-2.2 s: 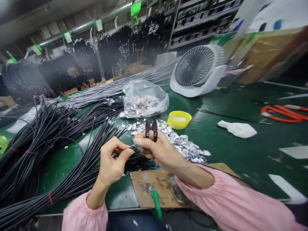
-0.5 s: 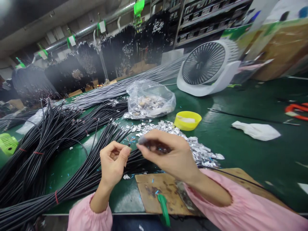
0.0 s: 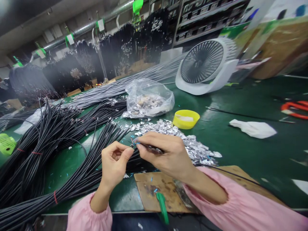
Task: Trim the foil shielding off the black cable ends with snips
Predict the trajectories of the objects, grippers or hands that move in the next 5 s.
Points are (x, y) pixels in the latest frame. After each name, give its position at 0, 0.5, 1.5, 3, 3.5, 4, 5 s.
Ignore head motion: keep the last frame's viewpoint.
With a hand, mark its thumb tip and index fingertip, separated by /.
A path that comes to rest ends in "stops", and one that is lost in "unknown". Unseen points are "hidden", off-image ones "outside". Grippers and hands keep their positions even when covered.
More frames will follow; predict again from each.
black thread snips: (153, 149) (156, 141) (162, 127) (162, 139) (166, 138) (166, 129) (169, 140)
black cable with foil end: hidden (115, 140) (135, 129) (133, 134) (138, 135) stops
left hand: (135, 148)/(130, 156) (117, 143)/(118, 143) (135, 131)/(139, 133) (135, 134)/(132, 146) (136, 137)/(141, 136) (146, 134)/(138, 150) (140, 138)/(140, 144)

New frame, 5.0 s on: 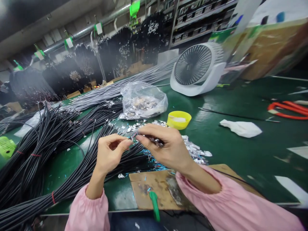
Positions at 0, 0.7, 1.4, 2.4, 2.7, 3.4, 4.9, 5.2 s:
black thread snips: (157, 141) (159, 128) (154, 145) (149, 144) (151, 142) (155, 141) (194, 117) (158, 131)
black cable with foil end: (131, 138) (128, 141) (127, 138) (125, 138) (127, 136) (125, 139) (126, 140) (132, 141)
left hand: (132, 140)/(133, 145) (131, 142)/(128, 146) (127, 140)/(129, 138) (124, 140)/(126, 135) (124, 139)/(126, 133) (125, 137)/(127, 152) (130, 141)/(130, 149) (132, 142)/(133, 146)
right hand: (138, 135)/(133, 138) (134, 133)/(139, 140) (135, 137)/(137, 145) (130, 138)/(126, 143) (132, 135)/(129, 139) (132, 134)/(136, 140) (158, 118)/(159, 130) (134, 135)/(141, 144)

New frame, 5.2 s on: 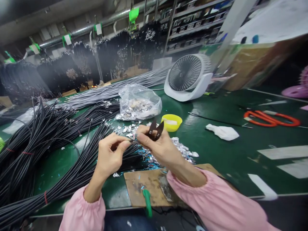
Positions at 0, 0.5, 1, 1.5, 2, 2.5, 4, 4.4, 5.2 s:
black thread snips: (155, 131) (147, 146) (152, 136) (145, 140) (148, 144) (149, 144) (146, 146) (149, 137) (145, 135)
black cable with foil end: (130, 141) (128, 140) (126, 143) (122, 135) (122, 136) (123, 138) (125, 143) stops
left hand: (129, 141)/(130, 145) (127, 141)/(129, 146) (126, 143)/(130, 149) (120, 140)/(124, 136) (119, 141)/(123, 137) (121, 141)/(120, 139) (127, 138)/(127, 150) (127, 139)/(127, 157) (128, 140)/(127, 152)
right hand: (133, 135)/(138, 143) (136, 139)/(131, 144) (133, 134)/(132, 139) (130, 134)/(124, 131) (129, 137)/(123, 141) (132, 136)/(126, 138) (135, 139)/(131, 141) (131, 140)/(137, 151) (130, 135)/(135, 144)

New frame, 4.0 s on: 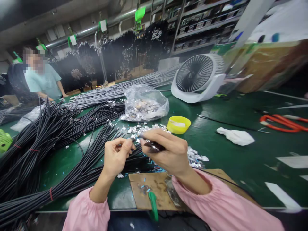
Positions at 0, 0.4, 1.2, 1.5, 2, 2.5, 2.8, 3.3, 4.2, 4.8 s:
black thread snips: (154, 146) (157, 137) (153, 135) (155, 149) (170, 127) (161, 130) (165, 133) (155, 152) (177, 131) (163, 138)
black cable with foil end: (132, 142) (132, 145) (133, 144) (132, 143) (140, 148) (136, 145) (136, 145) (137, 143) (127, 142) (135, 145)
left hand: (135, 138)/(133, 150) (135, 139)/(133, 157) (136, 140)/(133, 152) (135, 138)/(130, 155) (142, 148)/(133, 153) (138, 145)/(135, 151) (136, 140)/(134, 155) (138, 140)/(138, 153) (131, 141)/(131, 154) (135, 142)/(135, 154)
right hand: (142, 139)/(139, 141) (138, 140)/(144, 151) (137, 135)/(142, 144) (137, 144)/(141, 153) (153, 130)/(162, 138) (144, 135)/(144, 141) (145, 133)/(147, 142) (146, 139)/(143, 147) (157, 125)/(157, 133) (144, 135)/(144, 143)

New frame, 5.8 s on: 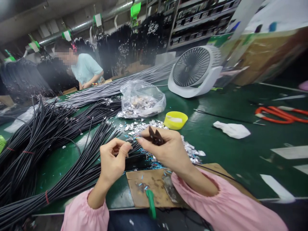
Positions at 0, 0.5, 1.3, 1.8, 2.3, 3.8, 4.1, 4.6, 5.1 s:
black thread snips: (156, 137) (156, 145) (160, 137) (159, 136) (161, 136) (154, 145) (158, 143) (155, 145) (157, 141)
right hand: (138, 137)/(139, 145) (140, 138)/(136, 141) (137, 135)/(137, 141) (137, 138)/(135, 139) (138, 137)/(136, 139) (138, 138)/(135, 143) (139, 137)/(135, 140) (139, 140)/(138, 149) (138, 138)/(138, 147)

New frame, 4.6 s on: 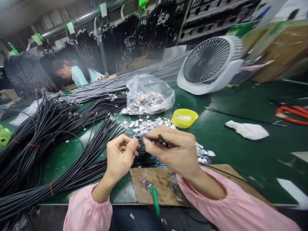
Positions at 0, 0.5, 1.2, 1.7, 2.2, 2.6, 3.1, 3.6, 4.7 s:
black thread snips: (164, 142) (166, 138) (156, 130) (158, 127) (160, 133) (160, 137) (167, 139) (159, 137) (158, 131)
black cable with foil end: hidden hidden (112, 135) (130, 130) (130, 131) (131, 131) (137, 135) (130, 133) (136, 136)
left hand: (140, 137)/(137, 148) (143, 139)/(135, 149) (113, 139)/(114, 136) (131, 132)/(131, 130) (130, 133)/(133, 136) (130, 133)/(131, 134) (135, 136)/(137, 144) (130, 131)/(131, 144) (134, 138)/(134, 139)
right hand: (146, 136)/(145, 145) (145, 135)/(144, 144) (144, 125)/(143, 136) (141, 125)/(141, 130) (146, 125)/(138, 120) (141, 131)/(134, 129) (147, 131)/(143, 134) (142, 130)/(134, 130) (145, 128)/(150, 148)

